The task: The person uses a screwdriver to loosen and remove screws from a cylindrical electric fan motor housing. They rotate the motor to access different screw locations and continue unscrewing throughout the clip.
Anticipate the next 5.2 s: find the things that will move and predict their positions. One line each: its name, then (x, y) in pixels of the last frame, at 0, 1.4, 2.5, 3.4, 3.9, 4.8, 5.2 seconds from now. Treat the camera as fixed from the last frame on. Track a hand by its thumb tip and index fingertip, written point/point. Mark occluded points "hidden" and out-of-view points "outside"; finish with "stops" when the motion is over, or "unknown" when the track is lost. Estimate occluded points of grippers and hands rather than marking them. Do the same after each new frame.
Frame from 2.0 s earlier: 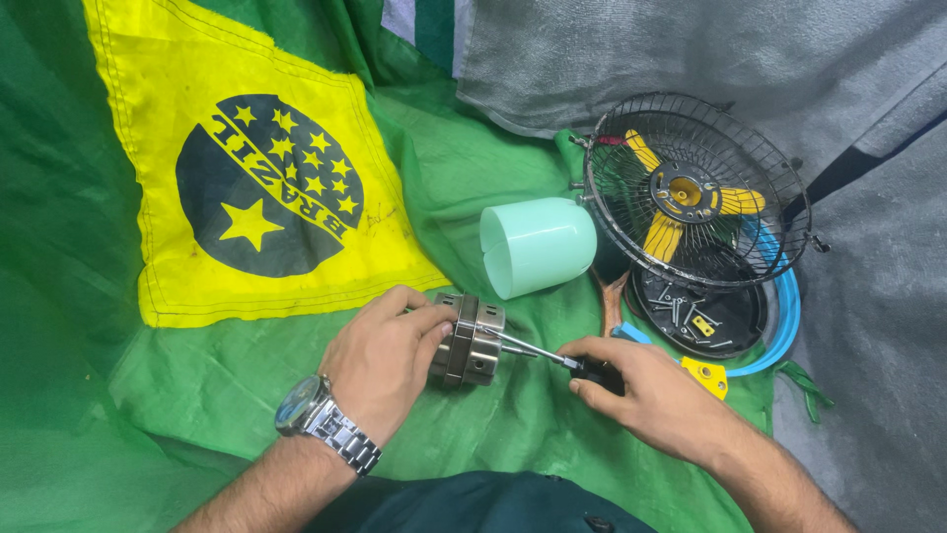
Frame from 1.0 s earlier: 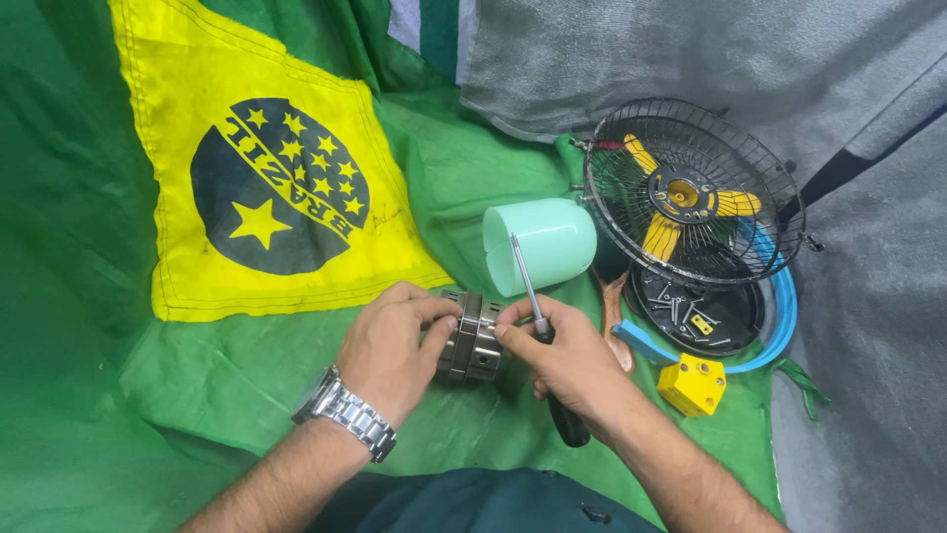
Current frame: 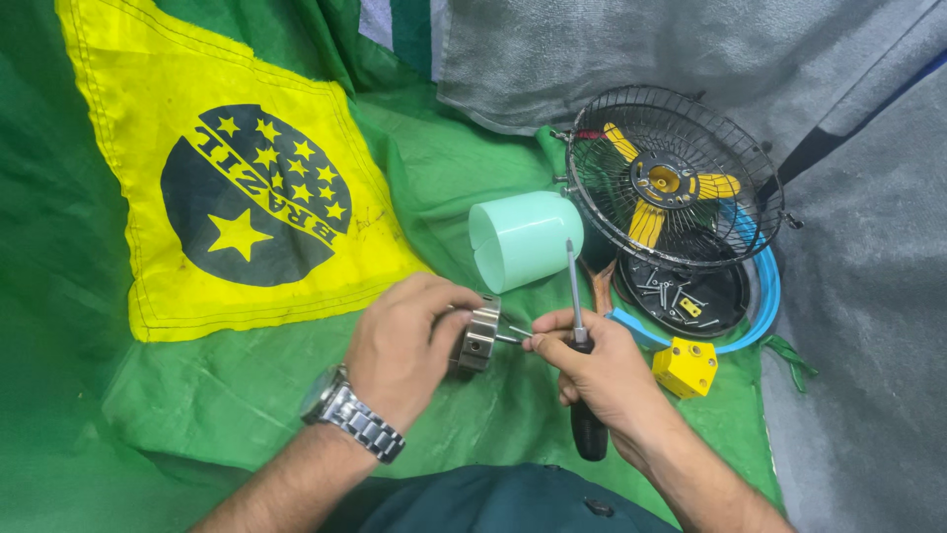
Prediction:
metal cylindrical fan motor: (471, 335) (517, 267) (517, 267) (457, 300) (449, 344) (441, 345) (433, 346)
black-handled screwdriver: (583, 346) (723, 347) (750, 335) (541, 352) (537, 349) (553, 348) (542, 341)
small silver screw: (521, 332) (715, 303) hidden hidden hidden hidden hidden
left hand: (462, 316)/(470, 305) (695, 310)/(671, 301) (658, 296)/(659, 290) (458, 328)/(426, 267) (445, 403)/(442, 286) (444, 390)/(430, 300) (439, 397)/(420, 304)
right hand: (537, 340)/(535, 334) (704, 318)/(686, 327) (742, 296)/(728, 296) (504, 319)/(512, 312) (499, 348)/(494, 338) (514, 334)/(509, 334) (503, 337)/(499, 333)

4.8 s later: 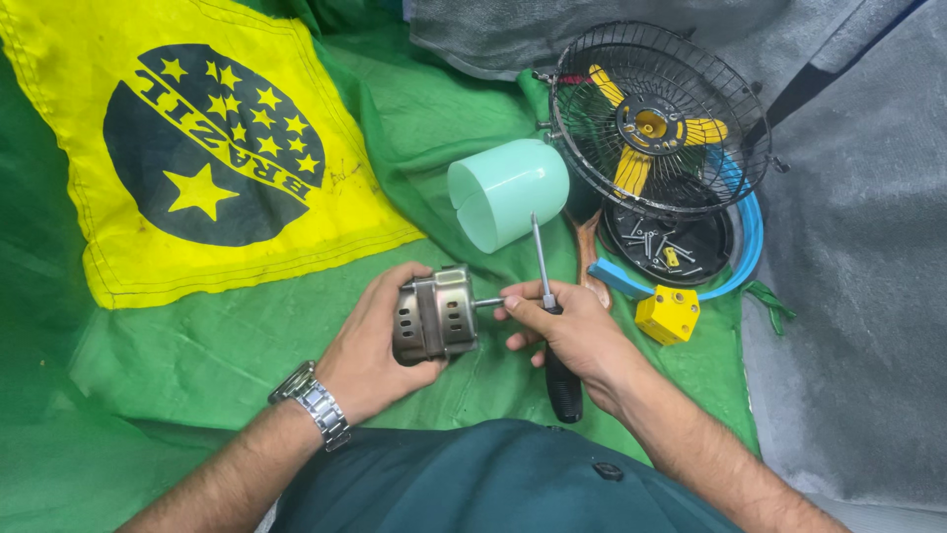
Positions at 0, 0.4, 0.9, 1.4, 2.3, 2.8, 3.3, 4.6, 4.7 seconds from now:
metal cylindrical fan motor: (436, 315) (428, 317) (427, 330) (475, 281) (532, 295) (520, 311) (471, 332) (451, 318) (448, 318)
black-handled screwdriver: (552, 314) (541, 308) (539, 328) (549, 339) (546, 397) (549, 397) (588, 311) (535, 330) (534, 328)
left hand: (440, 362)/(421, 267) (435, 369)/(411, 271) (446, 381)/(432, 279) (492, 327)/(467, 213) (519, 379)/(524, 309) (523, 390)/(519, 263) (492, 398)/(461, 270) (453, 325)/(418, 250) (454, 323)/(419, 248)
right hand: (512, 301)/(505, 301) (500, 305)/(496, 301) (504, 318)/(499, 338) (529, 330)/(511, 339) (536, 338)/(533, 297) (535, 329)/(527, 295) (531, 302)/(529, 299) (490, 334)/(487, 333) (490, 332)/(488, 329)

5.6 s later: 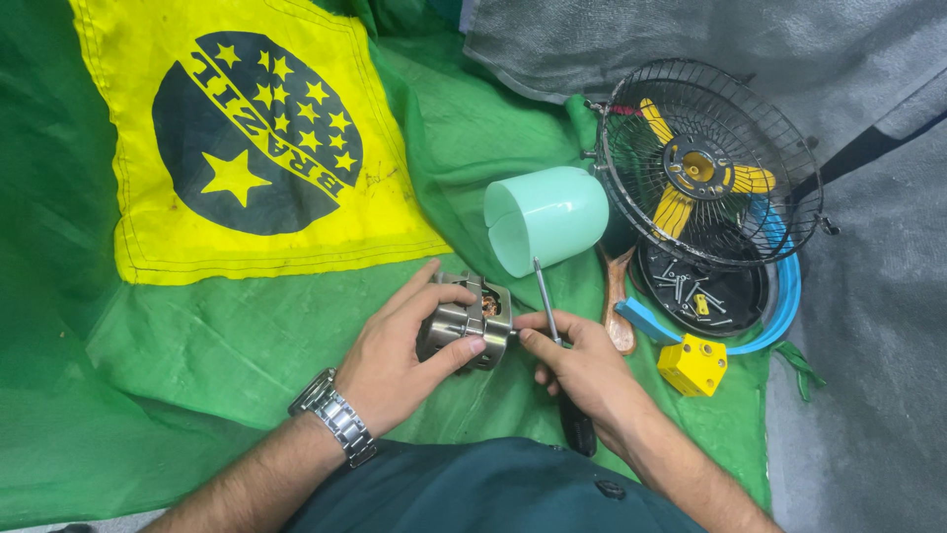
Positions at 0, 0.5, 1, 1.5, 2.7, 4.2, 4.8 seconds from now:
black-handled screwdriver: (558, 349) (591, 354) (582, 357) (565, 366) (572, 359) (572, 347) (576, 343)
left hand: (475, 344)/(468, 298) (474, 326)/(469, 286) (488, 328)/(472, 279) (471, 311)/(480, 284) (461, 315)/(461, 294) (448, 305)/(452, 289) (450, 307)/(451, 293)
right hand: (523, 337)/(512, 331) (568, 311)/(543, 332) (567, 327)/(549, 333) (544, 351)/(529, 365) (550, 362)/(561, 369) (569, 376)/(565, 334) (579, 368)/(581, 346)

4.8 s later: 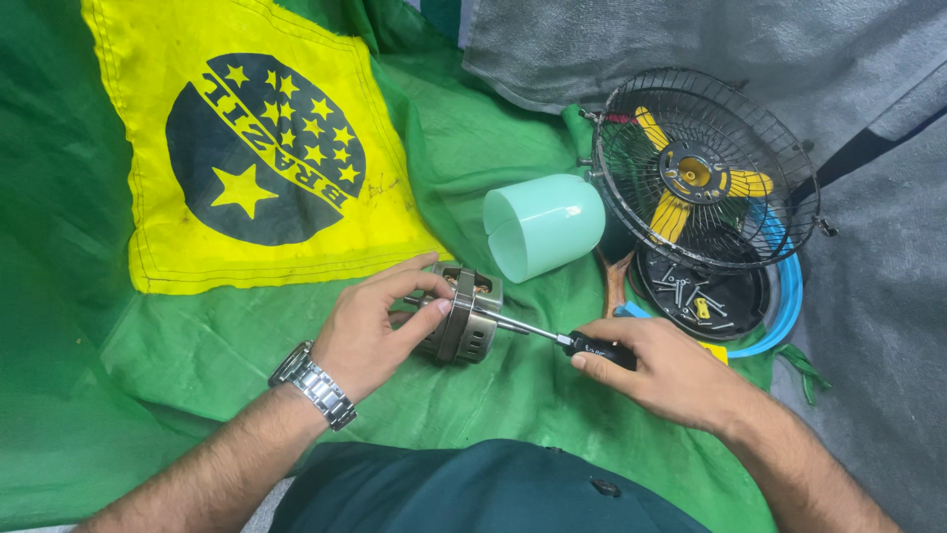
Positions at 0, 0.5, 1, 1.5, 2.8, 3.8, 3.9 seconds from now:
black-handled screwdriver: (571, 342) (570, 341) (570, 341) (571, 327) (574, 328) (576, 316) (574, 317)
right hand: (573, 366)/(577, 346) (559, 368)/(575, 333) (575, 353)/(568, 343) (570, 350)/(572, 313) (580, 349)/(583, 322) (586, 340)/(583, 298) (581, 341)/(580, 300)

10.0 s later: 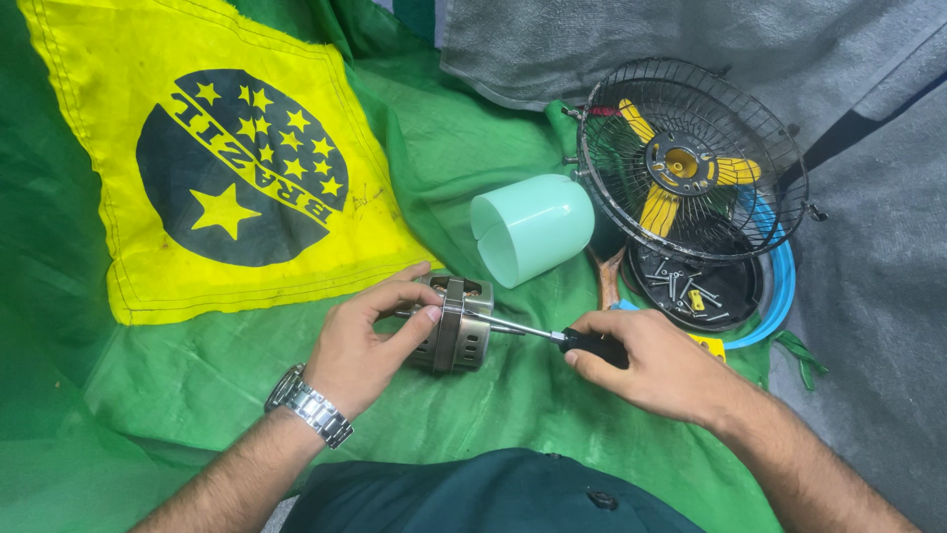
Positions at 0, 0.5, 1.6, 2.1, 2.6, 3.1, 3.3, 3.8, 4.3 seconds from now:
right hand: (568, 360)/(571, 339) (576, 360)/(565, 325) (567, 355)/(567, 335) (560, 373)/(567, 346) (570, 354)/(565, 335) (551, 378)/(560, 344) (555, 374)/(562, 342) (562, 348)/(555, 329) (572, 361)/(563, 325)

